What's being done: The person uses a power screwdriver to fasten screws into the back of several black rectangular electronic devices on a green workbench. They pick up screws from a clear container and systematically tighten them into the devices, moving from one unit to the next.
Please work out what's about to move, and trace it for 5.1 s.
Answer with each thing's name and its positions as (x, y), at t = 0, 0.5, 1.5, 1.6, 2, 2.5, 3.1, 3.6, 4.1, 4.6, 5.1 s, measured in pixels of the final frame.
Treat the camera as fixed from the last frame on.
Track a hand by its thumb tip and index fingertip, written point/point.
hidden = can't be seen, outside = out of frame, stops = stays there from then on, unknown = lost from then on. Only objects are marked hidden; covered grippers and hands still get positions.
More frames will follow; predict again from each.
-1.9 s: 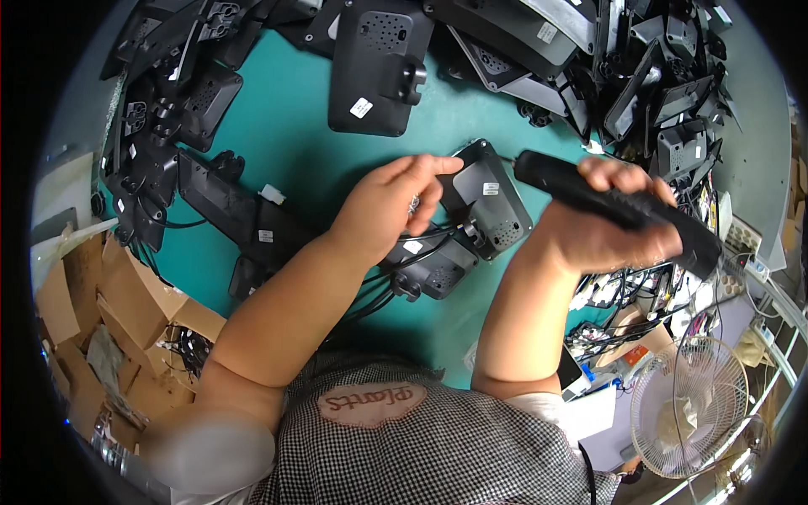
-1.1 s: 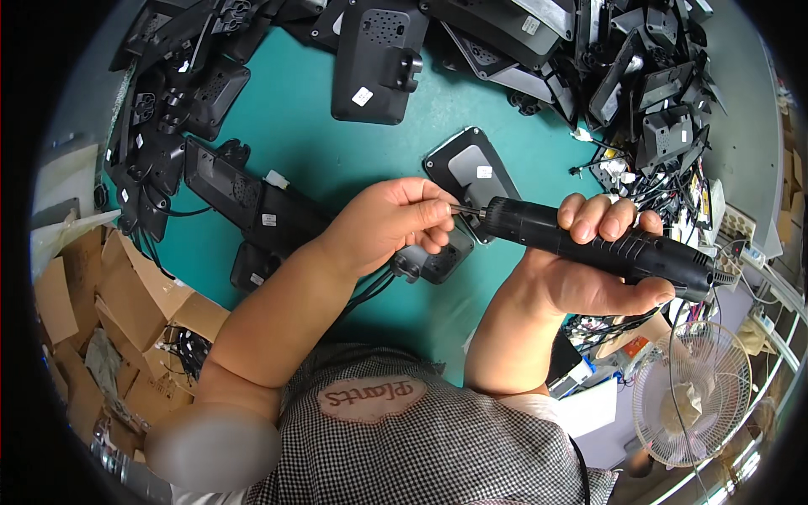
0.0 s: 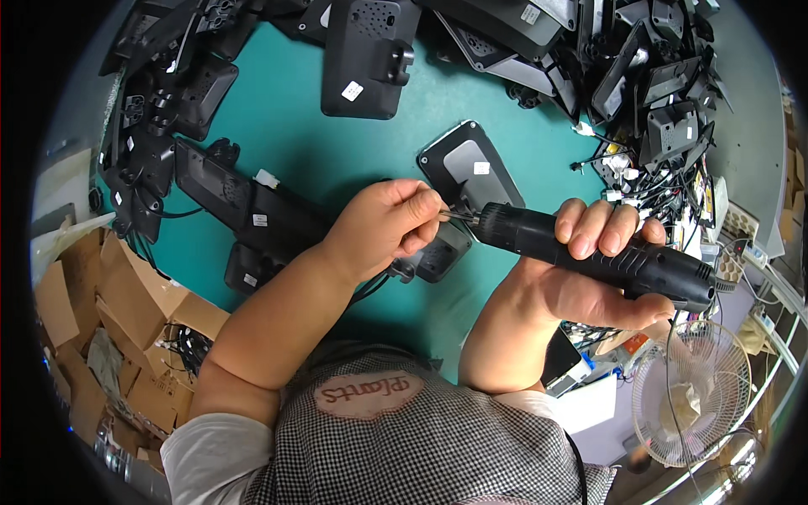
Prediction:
black power screwdriver: (596, 252) (556, 241) (586, 248) (593, 288) (583, 334) (582, 359) (574, 348) (575, 345) (570, 355) (544, 331) (547, 318)
handful of small silver screws: hidden hidden hidden (401, 223) (415, 280) hidden hidden hidden hidden hidden hidden
left hand: (435, 200)/(437, 216) (427, 212)/(432, 180) (427, 186)/(442, 180) (401, 176)/(445, 189) (415, 236)/(463, 236) (441, 280)/(452, 279) (460, 298)/(457, 302) (462, 285)/(456, 301) (459, 293)/(456, 294) (412, 263)/(404, 230) (411, 267)/(405, 229)
right hand: (663, 329)/(670, 224) (585, 328)/(615, 210) (642, 330)/(653, 226) (654, 372)/(670, 268) (626, 409)/(653, 319) (621, 419)/(647, 351) (621, 395)/(632, 337) (622, 397)/(633, 338) (614, 412)/(631, 349) (550, 384)/(582, 319) (565, 366)/(586, 307)

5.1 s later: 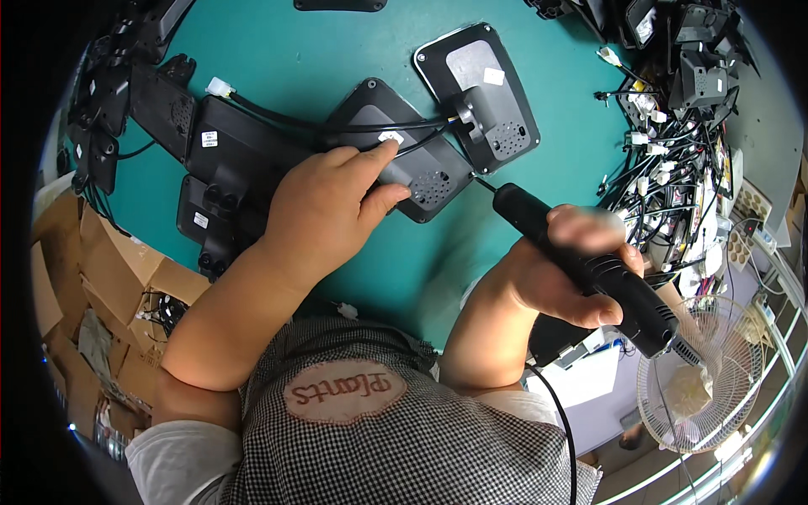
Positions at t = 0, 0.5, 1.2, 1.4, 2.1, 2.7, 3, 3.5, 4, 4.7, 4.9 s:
black power screwdriver: (585, 265) (581, 263) (593, 279) (590, 317) (580, 309) (584, 323) (534, 341) (480, 338) (548, 321) (550, 282) (566, 272)
left hand: (398, 194)/(393, 144) (400, 195)/(396, 144) (391, 176)/(393, 151) (326, 129)/(400, 149) (377, 204)/(392, 214) (410, 222)/(408, 244) (393, 190)/(391, 147) (391, 198)/(390, 146) (382, 176)/(390, 151) (338, 181)/(369, 179) (345, 175)/(355, 190)
right hand: (607, 333)/(636, 252) (601, 327)/(632, 246) (617, 360)/(651, 268) (637, 427)/(690, 312) (645, 412)/(685, 292) (639, 416)/(678, 314) (555, 423)/(585, 332) (448, 405)/(514, 326) (586, 401)/(611, 309) (636, 418)/(680, 248) (652, 402)/(689, 235)

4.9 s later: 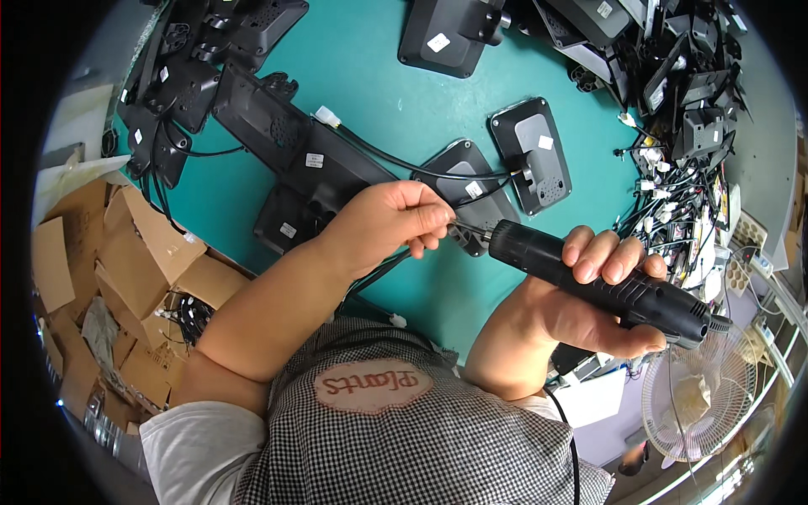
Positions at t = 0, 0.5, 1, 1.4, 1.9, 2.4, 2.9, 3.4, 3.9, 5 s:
black power screwdriver: (598, 280) (594, 258) (572, 204) (554, 206) (587, 282) (590, 288) (593, 297) (581, 284) (500, 249) (589, 355)
left hand: (443, 210)/(448, 222) (447, 192)/(451, 184) (443, 229)/(449, 194) (442, 231)/(451, 197) (383, 167)/(446, 175) (437, 236)/(454, 234) (436, 228)/(447, 237) (436, 225)/(450, 219) (431, 243)/(429, 225) unknown
right hand: (654, 361)/(666, 257) (651, 345)/(662, 236) (590, 258)/(612, 172) (545, 260)/(577, 166) (657, 372)/(670, 256) (651, 369)/(662, 264) (653, 370)/(666, 272) (642, 365)/(654, 263) (501, 318)/(533, 212) (625, 422)/(654, 346)

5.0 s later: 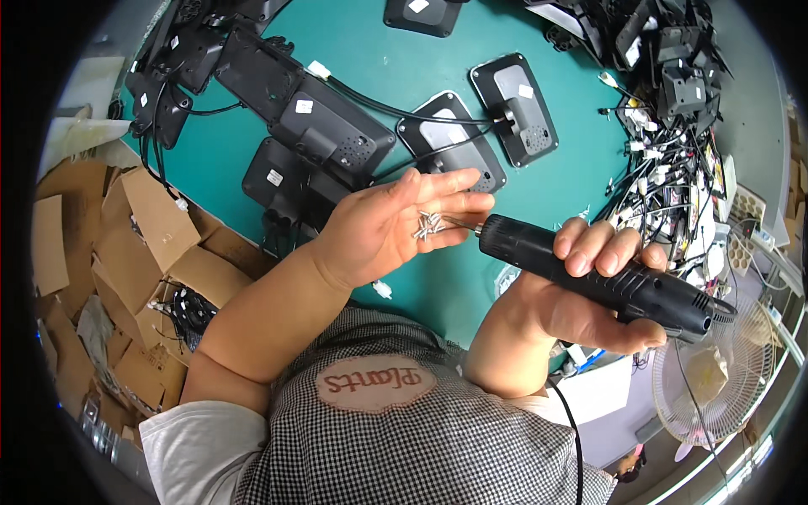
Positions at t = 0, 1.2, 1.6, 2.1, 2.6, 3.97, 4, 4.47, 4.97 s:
black power screwdriver: (596, 274) (601, 318) (565, 251) (532, 205) (536, 201) (424, 163) (426, 164) (516, 199) (521, 228)
handful of small silver screws: hidden (377, 268) (324, 213) hidden hidden hidden hidden hidden (345, 184)
black rectangular device with bracket and cable: (332, 130) (332, 130) (332, 130) (332, 130) (332, 130) (332, 130) (334, 131) (381, 154) (367, 132)
black rectangular device with bracket and cable: (451, 148) (451, 148) (451, 148) (451, 148) (451, 148) (451, 148) (451, 148) (474, 156) (474, 155)
right hand: (653, 358)/(668, 247) (656, 396)/(684, 301) (664, 352)/(670, 212) (651, 304)/(632, 148) (658, 289)/(629, 143) (397, 225)/(448, 123) (400, 224)/(451, 123) (506, 224)/(550, 173) (614, 337)/(613, 184)

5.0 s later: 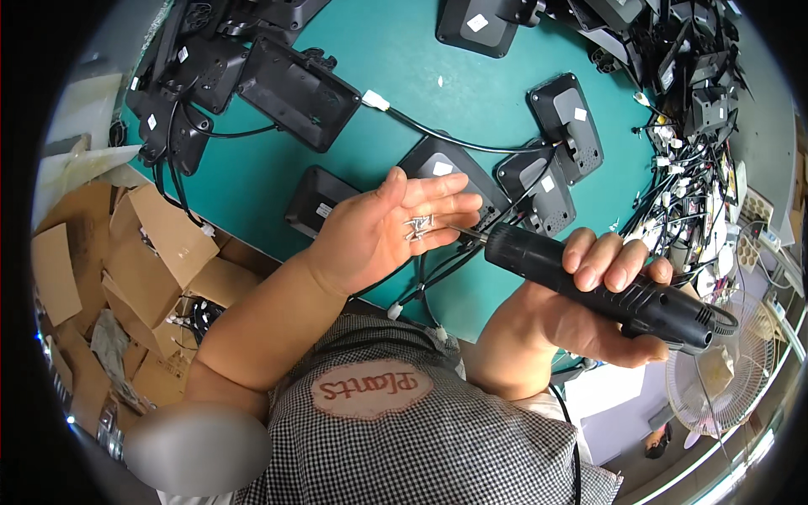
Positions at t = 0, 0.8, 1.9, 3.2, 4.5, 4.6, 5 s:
black power screwdriver: (598, 285) (601, 268) (573, 190) (583, 239) (589, 258) (588, 258) (588, 264)
handful of small silver screws: (418, 226) hidden hidden (404, 204) hidden hidden hidden
left hand: (393, 161)/(462, 181) (443, 221)/(449, 231) (436, 179)/(434, 126) (382, 140)/(447, 159) (417, 202)/(433, 210) (419, 208)/(432, 219) (423, 212)/(430, 225)
right hand: (659, 369)/(676, 260) (665, 341)/(671, 240) (620, 262)/(624, 158) (665, 322)/(663, 205) (662, 334)/(667, 229) (661, 331)/(664, 225) (666, 341)/(671, 231)

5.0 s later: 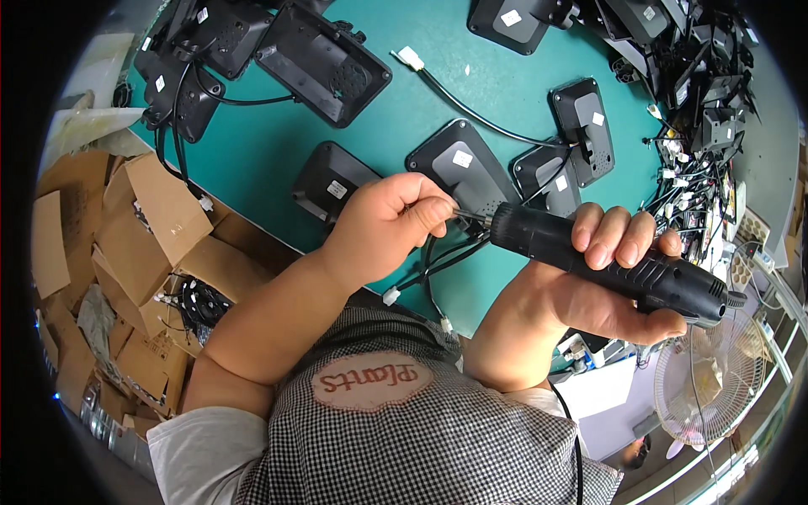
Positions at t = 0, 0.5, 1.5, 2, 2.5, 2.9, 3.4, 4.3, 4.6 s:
black power screwdriver: (609, 261) (524, 260) (485, 246) (569, 245) (592, 317) (604, 352) (587, 375) (550, 337) (547, 330)
left hand: (444, 197)/(447, 211) (423, 233)/(429, 212) (431, 229)/(429, 218) (441, 199)/(444, 183) (411, 193)/(476, 209) (466, 271)/(469, 277) (478, 313)/(479, 308) (498, 235)/(498, 211) (500, 234)/(501, 213)
right hand: (676, 341)/(689, 234) (546, 364)/(575, 234) (425, 294)/(470, 184) (610, 322)/(619, 215) (637, 402)/(664, 301) (640, 411)/(666, 346) (619, 423)/(633, 372) (555, 387)/(590, 326) (541, 376)/(578, 315)

